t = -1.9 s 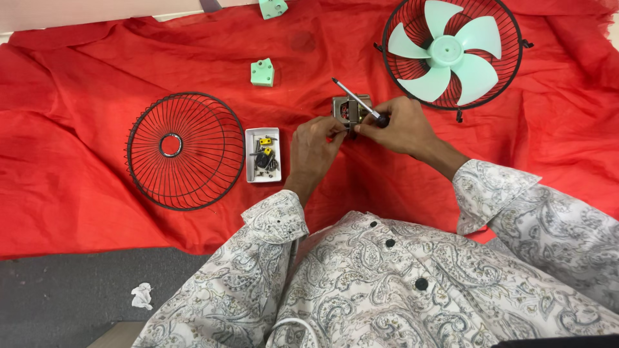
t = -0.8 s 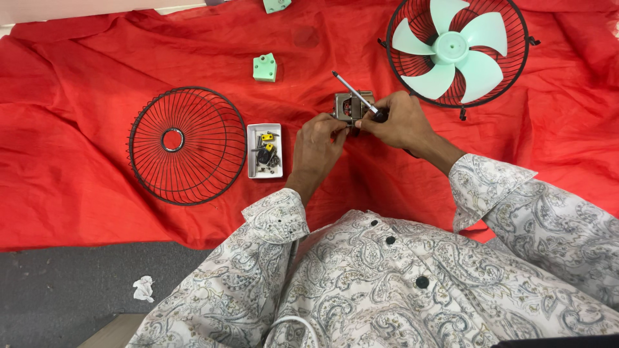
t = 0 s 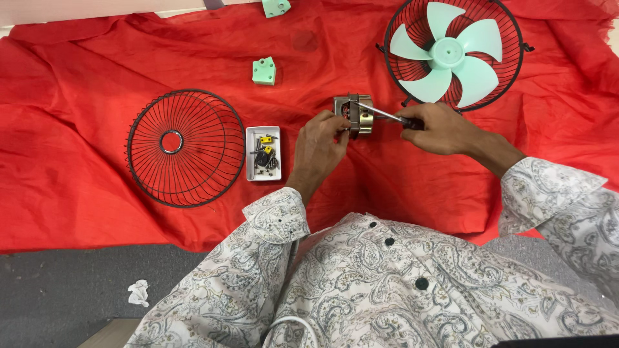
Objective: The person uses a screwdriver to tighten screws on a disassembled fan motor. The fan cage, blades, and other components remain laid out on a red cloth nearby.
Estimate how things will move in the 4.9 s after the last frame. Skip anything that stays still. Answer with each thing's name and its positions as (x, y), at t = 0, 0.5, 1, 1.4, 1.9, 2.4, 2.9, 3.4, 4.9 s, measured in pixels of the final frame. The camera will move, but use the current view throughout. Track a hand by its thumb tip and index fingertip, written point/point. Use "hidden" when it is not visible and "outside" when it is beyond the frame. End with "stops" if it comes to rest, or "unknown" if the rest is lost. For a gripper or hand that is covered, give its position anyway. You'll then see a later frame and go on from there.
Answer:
black-handled screwdriver: (405, 121) (405, 119) (410, 117) (407, 115) (409, 114) (407, 114) (406, 111) (400, 115) (386, 125)
metal fan motor: (353, 114) (340, 110) (336, 107) (337, 105) (338, 105) (337, 105) (335, 105) (331, 106) (332, 111)
left hand: (346, 132)/(345, 125) (332, 126)/(331, 123) (327, 124)/(325, 123) (327, 124)/(325, 121) (328, 122)/(326, 118) (327, 123)/(325, 120) (325, 124)/(322, 119) (321, 124)/(317, 117) (320, 130)/(312, 126)
right hand: (404, 135)/(396, 124) (396, 125)/(389, 113) (393, 123)/(392, 121) (386, 122)/(387, 118) (390, 120)/(391, 120) (387, 122)/(389, 120) (409, 120)/(383, 103) (412, 122)/(406, 108) (378, 138)/(390, 132)

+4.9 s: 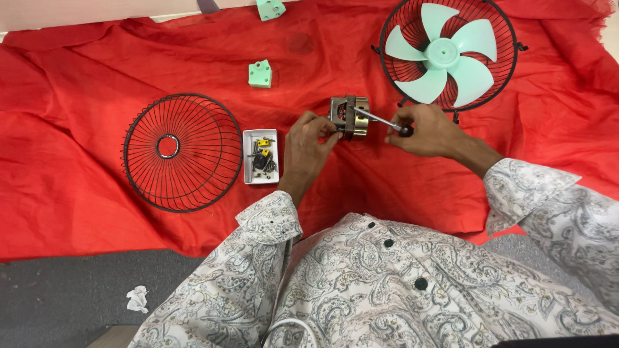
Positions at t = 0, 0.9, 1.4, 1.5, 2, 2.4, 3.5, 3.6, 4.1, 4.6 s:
black-handled screwdriver: (399, 129) (388, 114) (388, 112) (387, 112) (386, 113) (415, 121) (433, 119) stops
metal fan motor: (349, 116) (362, 109) (364, 105) (363, 105) (363, 107) (365, 114) stops
left hand: (338, 133)/(331, 130) (360, 126)/(354, 125) (360, 126)/(356, 123) (359, 123)/(357, 120) (359, 124)/(356, 123) (357, 134)/(355, 128) (364, 130)/(363, 128) (364, 130)/(362, 126) (363, 132)/(362, 127) (360, 133)/(355, 128)
right hand: (392, 141)/(403, 135) (374, 124)/(378, 122) (375, 123)/(380, 120) (375, 122)/(379, 119) (377, 125)/(379, 119) (421, 134)/(405, 116) (445, 125)/(431, 119) (443, 125)/(429, 118) (440, 127)/(427, 117) (434, 126)/(435, 115)

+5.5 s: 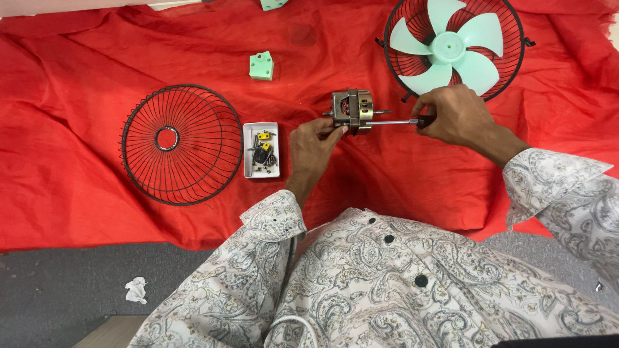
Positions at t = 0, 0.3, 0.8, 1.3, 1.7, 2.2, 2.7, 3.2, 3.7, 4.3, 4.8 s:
black-handled screwdriver: (418, 121) (417, 118) (417, 119) (420, 126) (382, 110) (371, 109) (368, 107) (367, 105) (368, 105) (389, 108) (408, 117)
right hand: (422, 129)/(421, 114) (415, 130)/(424, 117) (425, 127)/(417, 118) (420, 144)/(430, 135) (363, 125)/(369, 121) (356, 122)/(364, 121) (357, 120)/(369, 122) (357, 118)/(365, 121) (357, 117)/(366, 119) (375, 120)/(382, 122) (427, 126)/(400, 114)

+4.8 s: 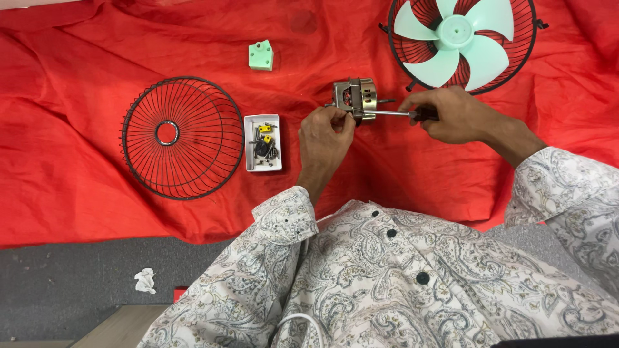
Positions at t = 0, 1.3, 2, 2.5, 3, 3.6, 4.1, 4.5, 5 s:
black-handled screwdriver: (414, 114) (423, 116) (422, 113) (423, 115) (424, 113) (423, 113) (424, 119) (423, 117) (425, 122)
left hand: (349, 117)/(344, 119) (347, 124)/(343, 125) (345, 124)/(342, 128) (348, 125)/(344, 128) (348, 127)/(332, 109) (346, 124)/(334, 113) (347, 125)/(342, 121) stops
right hand: (432, 123)/(406, 111) (438, 123)/(413, 115) (434, 120)/(413, 113) (435, 122)/(411, 114) (432, 115)/(423, 105) (427, 123)/(419, 110) (432, 123)/(417, 111) (422, 128)/(419, 120) (433, 127)/(418, 121)

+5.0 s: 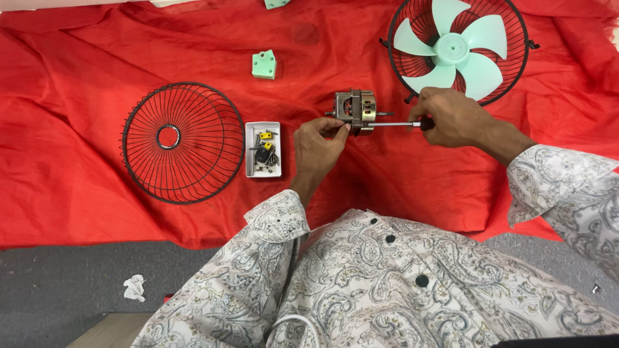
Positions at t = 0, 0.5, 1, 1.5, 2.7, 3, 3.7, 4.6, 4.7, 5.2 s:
black-handled screwdriver: (421, 124) (403, 116) (382, 119) (381, 118) (381, 114) (379, 110) (378, 111) (374, 111) (373, 108) (372, 106)
right hand: (429, 129)/(414, 123) (381, 131)/(387, 125) (365, 129)/(367, 118) (365, 127)/(371, 119) (360, 122)/(368, 125) (362, 122)/(371, 123) (361, 124)/(370, 126) (359, 124)/(369, 122) (359, 123)/(369, 119) (360, 121)/(368, 117)

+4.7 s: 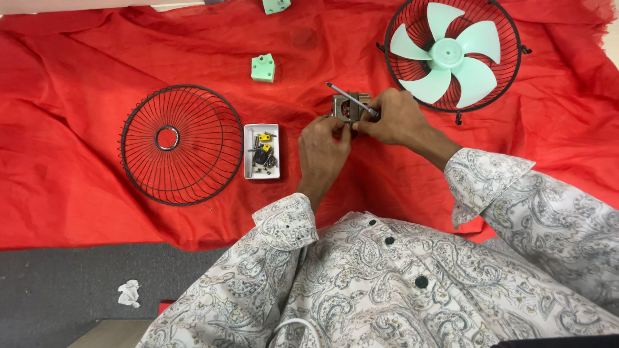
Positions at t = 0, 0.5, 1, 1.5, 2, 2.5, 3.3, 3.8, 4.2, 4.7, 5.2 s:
black-handled screwdriver: (372, 113) (371, 111) (371, 111) (373, 112) (417, 122) (423, 127) (419, 124) (417, 120) (414, 123) stops
left hand: (347, 125)/(342, 128) (353, 129)/(344, 131) (355, 127)/(343, 134) (348, 132)/(339, 128) (346, 134)/(345, 127) (347, 134)/(345, 129) (345, 133)/(343, 127) (344, 132)/(342, 127) (342, 132)/(340, 127) stops
right hand: (358, 127)/(368, 124) (359, 126)/(367, 122) (359, 125)/(367, 122) (359, 129)/(368, 124) (405, 128)/(406, 132) (403, 133)/(408, 139) (428, 142)/(406, 127) (436, 122)/(412, 110) (426, 130)/(420, 118) (420, 132)/(420, 121) (427, 132)/(410, 120)

